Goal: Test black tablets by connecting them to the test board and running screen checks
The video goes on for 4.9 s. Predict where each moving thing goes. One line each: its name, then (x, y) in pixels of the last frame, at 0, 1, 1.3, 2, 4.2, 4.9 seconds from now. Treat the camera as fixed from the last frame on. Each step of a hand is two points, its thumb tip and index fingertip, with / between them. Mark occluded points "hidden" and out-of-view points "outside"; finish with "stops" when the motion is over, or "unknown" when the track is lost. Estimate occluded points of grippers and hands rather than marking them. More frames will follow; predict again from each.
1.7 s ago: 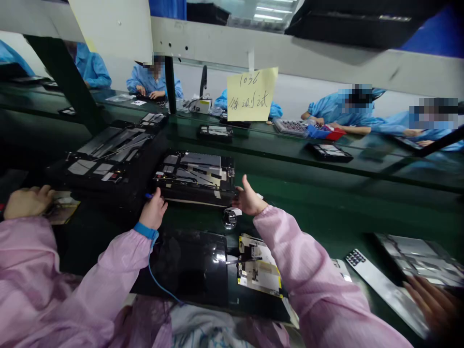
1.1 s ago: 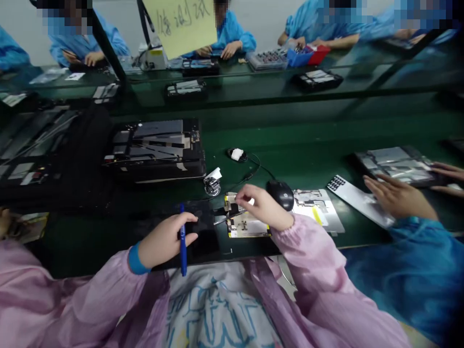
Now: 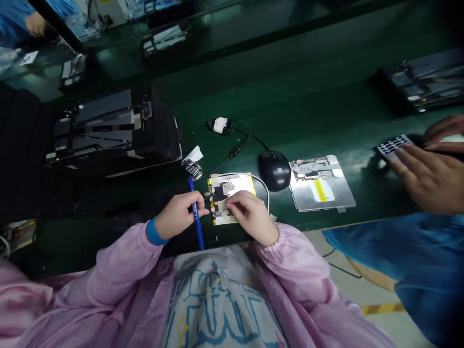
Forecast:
black tablet: (161, 215) (156, 214) (155, 214) (160, 229) hidden (133, 255)
blue pen: (196, 213) (212, 212) (213, 211) (130, 215) hidden (90, 248)
left hand: (208, 211)/(200, 212) (204, 206)/(211, 207) (205, 204)/(211, 205) (141, 203)/(134, 206) unknown
right hand: (228, 203)/(225, 207) (223, 211)/(217, 207) (223, 214)/(215, 205) (222, 215)/(216, 203) (134, 270)/(119, 247) (110, 236)/(113, 239)

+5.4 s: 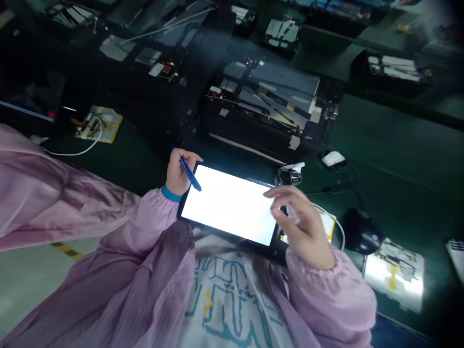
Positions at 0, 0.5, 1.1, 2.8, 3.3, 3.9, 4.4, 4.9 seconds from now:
blue pen: (190, 173) (191, 174) (193, 176) (186, 172) (185, 173) (184, 175) (179, 172) (181, 171)
clear protective film: (279, 198) (319, 208) (312, 209) (327, 197) (322, 192) (257, 206) (234, 201) (235, 200)
right hand: (273, 208)/(272, 213) (376, 208)/(384, 211) (358, 215)/(362, 212) (382, 147)/(361, 152) (385, 156)/(370, 157) (271, 202)/(276, 172) (234, 224)/(226, 218) (275, 233)/(289, 201)

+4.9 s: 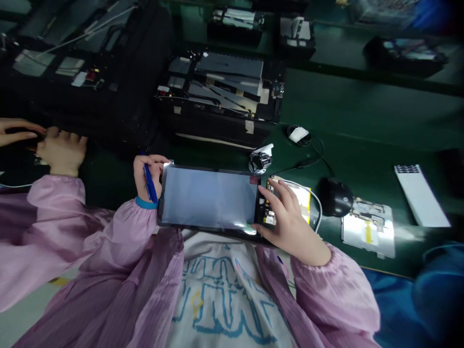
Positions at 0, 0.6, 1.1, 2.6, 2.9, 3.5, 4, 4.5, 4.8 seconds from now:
blue pen: (149, 181) (150, 181) (150, 181) (157, 175) (159, 172) (161, 172) stops
left hand: (154, 163)/(153, 166) (153, 163)/(153, 167) (152, 163)/(153, 165) (169, 159)/(153, 159) (174, 159)/(154, 157) (177, 159)/(156, 159) (175, 157)/(157, 155) (174, 156)/(158, 155) (173, 156)/(160, 157)
right hand: (254, 220)/(258, 188) (232, 232)/(221, 214) (222, 233)/(209, 222) (273, 200)/(271, 201) (274, 199)/(273, 201) (279, 198)/(271, 198) (276, 198)/(267, 197) (273, 198)/(263, 198) (272, 199)/(264, 198)

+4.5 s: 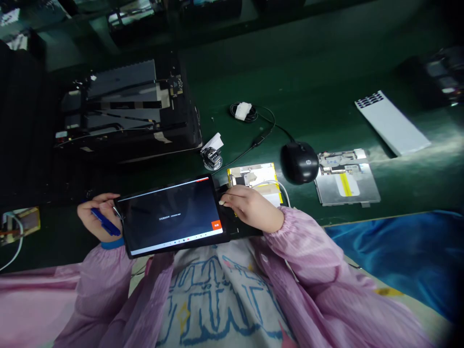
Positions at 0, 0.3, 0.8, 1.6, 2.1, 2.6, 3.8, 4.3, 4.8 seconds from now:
black tablet: (170, 216) (170, 217) (173, 220) (179, 221) (177, 217) (171, 217) stops
blue pen: (104, 220) (104, 221) (97, 232) (104, 232) (106, 230) (104, 229) (98, 230) (89, 234) (78, 239)
white USB cable: (282, 187) (282, 187) (282, 187) (282, 187) (282, 187) (285, 177) (277, 170) stops
left hand: (107, 204)/(99, 205) (106, 204)/(100, 206) (101, 210)/(101, 214) (128, 206)/(113, 215) (128, 205)/(115, 213) (123, 203)/(110, 212) (123, 205)/(105, 213) unknown
right hand: (226, 202)/(218, 204) (226, 202)/(219, 203) (225, 211)/(220, 209) (229, 212)/(230, 214) (229, 208)/(225, 208) (245, 197)/(240, 199) (224, 207)/(225, 201) (225, 208)/(225, 207) (223, 209)/(224, 211)

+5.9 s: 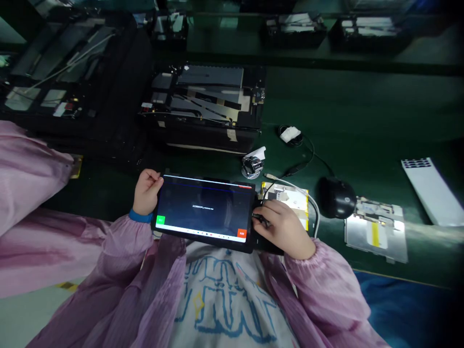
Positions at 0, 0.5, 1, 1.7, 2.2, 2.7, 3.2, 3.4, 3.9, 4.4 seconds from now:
black tablet: (204, 207) (203, 207) (204, 209) (195, 212) (191, 211) (193, 212) (198, 208) stops
left hand: (166, 177)/(155, 179) (166, 178)/(156, 179) (159, 176)/(156, 179) (156, 183)/(157, 177) (157, 184)/(158, 176) (156, 183)/(156, 175) (157, 180)/(152, 171) stops
right hand: (256, 216)/(253, 218) (271, 208)/(270, 212) (190, 244)/(186, 219) (207, 243)/(216, 227) (205, 241)/(214, 226) (220, 246)/(245, 227) (225, 244)/(239, 236) (227, 244)/(237, 239) (229, 246)/(236, 244) (227, 246)/(233, 240)

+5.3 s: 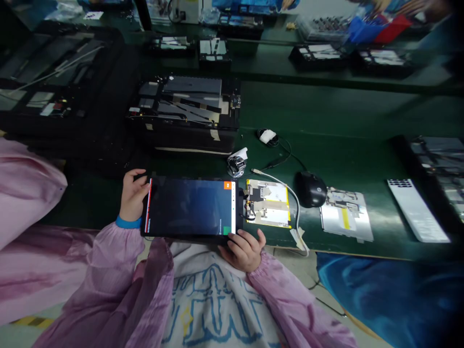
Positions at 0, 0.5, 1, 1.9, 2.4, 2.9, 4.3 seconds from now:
right hand: (222, 242)/(227, 244) (266, 206)/(270, 194) (259, 194)/(264, 182) (254, 202)/(249, 197) (253, 202)/(248, 197) (255, 201)/(251, 200) (257, 203)/(249, 202)

